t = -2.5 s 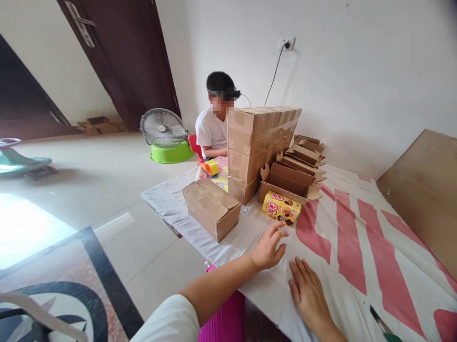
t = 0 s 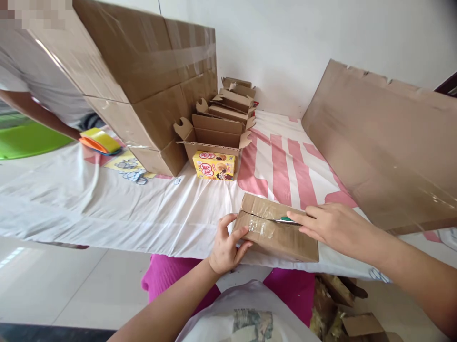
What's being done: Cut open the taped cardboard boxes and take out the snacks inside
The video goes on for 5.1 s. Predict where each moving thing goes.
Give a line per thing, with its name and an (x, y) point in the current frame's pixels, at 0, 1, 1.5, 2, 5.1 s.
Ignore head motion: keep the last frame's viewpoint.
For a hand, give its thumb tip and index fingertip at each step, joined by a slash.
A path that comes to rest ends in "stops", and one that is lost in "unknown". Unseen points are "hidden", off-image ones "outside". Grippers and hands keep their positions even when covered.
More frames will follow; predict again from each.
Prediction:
small brown cardboard box: (278, 230) (281, 236) (256, 249) (274, 234) (281, 228)
green utility knife: (287, 219) (327, 231) (326, 235) (325, 240) (325, 240)
left hand: (248, 239)/(247, 228) (238, 241)/(242, 236) (230, 276)/(228, 246) (237, 225)/(236, 203) (233, 219)/(227, 212)
right hand: (302, 223)/(290, 215) (321, 230)/(319, 221) unknown

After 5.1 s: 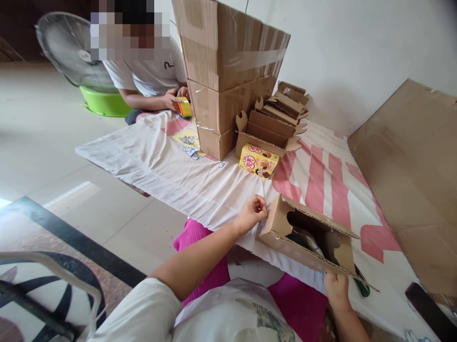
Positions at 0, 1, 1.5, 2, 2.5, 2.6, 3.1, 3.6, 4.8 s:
small brown cardboard box: (308, 239) (315, 236) (315, 236) (315, 236) (318, 244) (314, 245) (311, 236) (309, 231) (308, 230)
blue and white snack packet: (306, 239) (306, 239) (306, 239) (306, 239) (306, 239) (306, 239) (306, 239) (306, 239) (329, 225)
left hand: (268, 213)/(263, 206) (274, 268)/(275, 267) (275, 267)/(277, 269) (260, 241)/(261, 242) (293, 245)/(298, 247) (293, 252)/(299, 256) (289, 248)/(303, 251) (283, 246)/(305, 246) (270, 225)/(269, 224)
right hand: (324, 259)/(321, 251) (319, 275)/(316, 277) outside unknown

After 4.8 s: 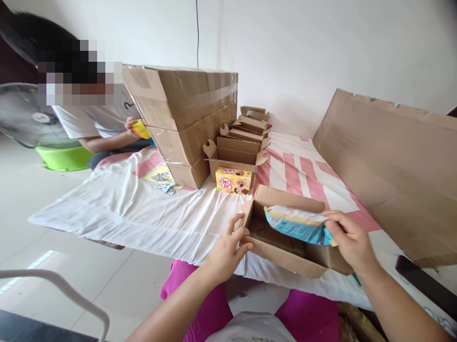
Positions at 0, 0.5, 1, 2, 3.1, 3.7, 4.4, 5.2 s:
small brown cardboard box: (289, 236) (227, 189) stops
blue and white snack packet: (300, 226) (314, 240) (290, 274) (288, 261) (289, 249) (286, 256) (298, 190) (268, 241)
left hand: (250, 242)/(250, 241) (193, 207)/(186, 196) (270, 303)/(274, 256) (274, 258)/(268, 256) (275, 253)/(269, 244) (257, 229)/(268, 241) (287, 188)/(280, 178) (252, 242)/(247, 230)
right hand: (326, 220)/(322, 220) (343, 239)/(339, 238) (304, 292)/(306, 249) (302, 281)/(300, 256) (321, 244)/(302, 237) (320, 273)/(304, 264) (324, 193)/(320, 191) (286, 247)/(283, 235)

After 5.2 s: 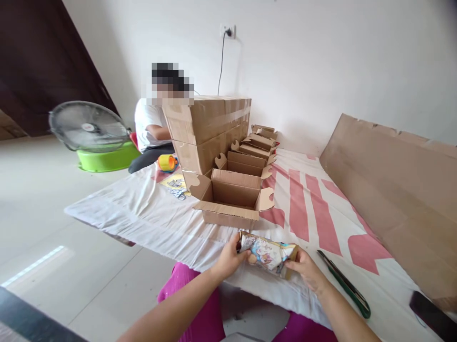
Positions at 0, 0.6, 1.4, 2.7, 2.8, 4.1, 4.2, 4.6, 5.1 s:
blue and white snack packet: (268, 255) (221, 230) (221, 225) (226, 227) stops
left hand: (251, 253)/(248, 240) (208, 227)/(200, 220) (213, 215)/(207, 208) unknown
right hand: (284, 262)/(283, 250) (248, 247)/(251, 229) (242, 249)/(247, 227) (247, 244)/(251, 230) (249, 243)/(253, 230) (254, 200)/(251, 197) (254, 201)/(250, 198) (254, 202)/(250, 199) (251, 204)/(247, 201)

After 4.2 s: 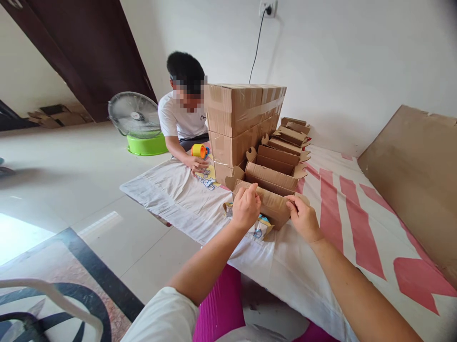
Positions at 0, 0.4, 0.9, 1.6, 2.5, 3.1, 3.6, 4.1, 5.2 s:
left hand: (255, 196)/(258, 183) (255, 197)/(260, 185) (251, 195)/(255, 190) (234, 194)/(227, 185) (240, 195)/(240, 187) (240, 195)/(239, 192) (243, 191)/(242, 187) (244, 193)/(240, 196) (243, 195)/(240, 199)
right hand: (289, 202)/(284, 198) (288, 204)/(284, 200) (286, 205)/(281, 202) (278, 202)/(275, 191) (261, 188)/(258, 190) (256, 193)/(255, 193) (258, 190)/(256, 192) (259, 188)/(256, 189) (275, 187)/(276, 190)

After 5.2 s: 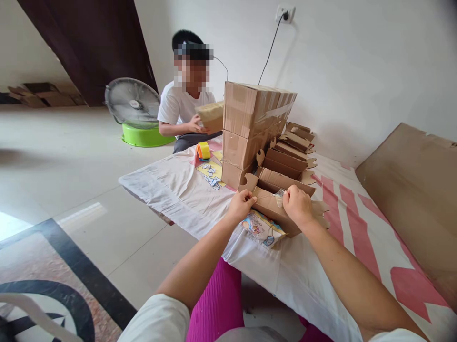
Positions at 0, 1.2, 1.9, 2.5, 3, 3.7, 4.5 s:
small brown cardboard box: (278, 200) (288, 203) (278, 208) (278, 210) stops
left hand: (254, 198)/(250, 201) (251, 210)/(256, 208) (271, 197)/(274, 196) (271, 196)/(272, 199) (271, 197)/(272, 199) (270, 189)/(274, 191) (271, 190)/(272, 194)
right hand: (287, 192)/(287, 195) (349, 261)/(342, 254) (352, 240)/(347, 244) (301, 197)/(290, 196) (284, 197)/(283, 199) (292, 194)/(289, 197) (291, 199)/(291, 201)

